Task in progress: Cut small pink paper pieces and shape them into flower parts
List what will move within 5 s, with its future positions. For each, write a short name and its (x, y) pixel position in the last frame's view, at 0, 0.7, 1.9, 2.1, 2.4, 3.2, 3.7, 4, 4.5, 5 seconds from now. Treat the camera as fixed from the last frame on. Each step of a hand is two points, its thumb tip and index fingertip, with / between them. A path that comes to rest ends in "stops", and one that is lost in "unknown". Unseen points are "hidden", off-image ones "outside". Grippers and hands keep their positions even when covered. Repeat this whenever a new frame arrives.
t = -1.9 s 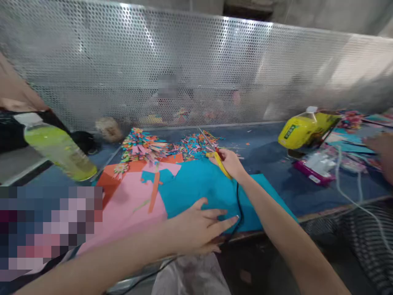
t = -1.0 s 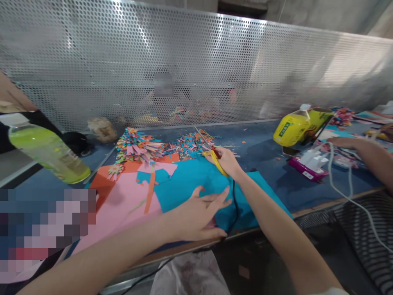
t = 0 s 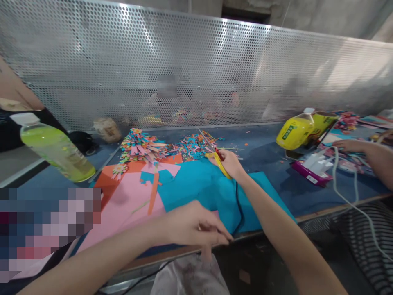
yellow-handled scissors: (216, 157) (210, 165) (195, 166) (196, 166) (197, 168) (195, 179) (193, 182) (200, 172) (204, 169) (202, 169)
left hand: (226, 244)/(235, 230) (195, 200)/(198, 174) (179, 175)/(176, 166) (179, 174)/(175, 166) (181, 174)/(176, 166) (156, 179)/(156, 167) (156, 183)/(160, 172) (158, 185)/(159, 175) (166, 182)/(170, 173) (160, 173)/(153, 157)
right hand: (209, 160)/(213, 160) (205, 166)/(209, 163) (185, 176)/(187, 169) (183, 175)/(187, 170) (183, 176)/(186, 169) (190, 185)/(191, 179) (193, 185)/(191, 181) (193, 177)/(192, 171) (194, 173)/(198, 166) (196, 175)/(197, 169)

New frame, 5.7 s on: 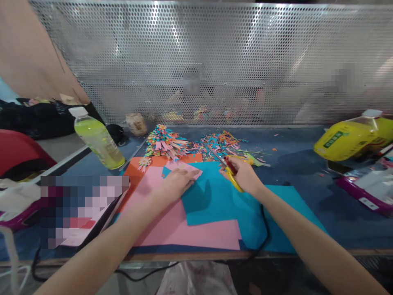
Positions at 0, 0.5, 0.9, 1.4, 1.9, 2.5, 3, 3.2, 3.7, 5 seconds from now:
yellow-handled scissors: (228, 171) (244, 155) (238, 161) (231, 167) (239, 164) (228, 176) (242, 162) (233, 170) (231, 174) (228, 177)
pink paper rectangle: (189, 170) (189, 170) (189, 170) (195, 167) (210, 170) (207, 166) (203, 156) (183, 143) (163, 133) (178, 139)
left hand: (193, 182)/(200, 173) (213, 148)/(215, 148) (195, 171)/(199, 155) (191, 166)/(194, 161) (216, 180)/(213, 157) (210, 158)/(203, 161) (205, 165)/(199, 171) (191, 153)/(186, 157) (179, 147)/(178, 152) (191, 155)/(189, 159)
right hand: (220, 173)/(224, 167) (232, 158)/(239, 156) unknown

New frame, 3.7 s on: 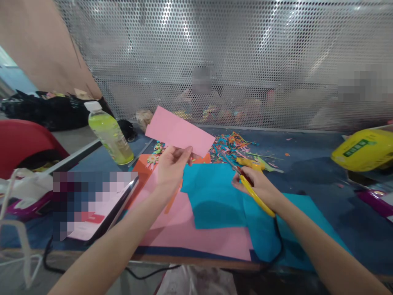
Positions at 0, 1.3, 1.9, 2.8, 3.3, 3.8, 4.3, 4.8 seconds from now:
pink paper rectangle: (180, 133) (197, 141) (198, 141) (201, 146) (194, 137) (212, 148) stops
left hand: (192, 148)/(190, 152) (204, 157)/(202, 160) (204, 157)/(201, 159) (196, 151)/(195, 153) (191, 151)/(190, 150) (208, 165)/(208, 163) stops
right hand: (232, 183)/(238, 182) (231, 188)/(239, 188) (231, 190)/(243, 191) (230, 190)/(246, 191) (230, 185)/(233, 182) (230, 183)/(231, 183) (230, 182)/(236, 183) (231, 181)/(237, 186)

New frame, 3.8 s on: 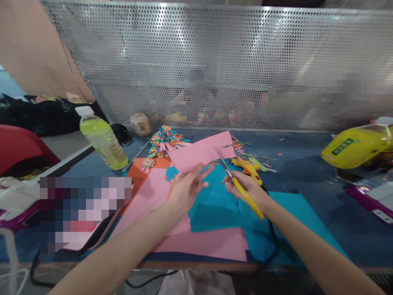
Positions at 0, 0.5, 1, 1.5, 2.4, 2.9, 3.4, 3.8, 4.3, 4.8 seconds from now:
yellow-handled scissors: (235, 180) (236, 178) (236, 177) (241, 172) (235, 177) (234, 176) (237, 177) (239, 177) (233, 185) (233, 185)
pink paper rectangle: (201, 152) (204, 152) (202, 151) (187, 154) (180, 164) stops
small pink paper piece: hidden hidden hidden (205, 178) (208, 180) (213, 178) (223, 188) (210, 166) (204, 162) (206, 164)
left hand: (202, 167)/(202, 165) (204, 169)/(205, 166) (203, 168)/(203, 166) (184, 162)/(182, 165) (207, 183)/(210, 174) (214, 179)/(214, 171) (224, 188)/(223, 187) (210, 172)/(208, 171) (206, 168)/(203, 167) (208, 171)/(205, 170)
right hand: (225, 184)/(226, 184) (225, 183)/(230, 184) (226, 182)/(232, 187) (230, 173)/(236, 179) (225, 179)/(233, 183) (223, 181)/(229, 180) unknown

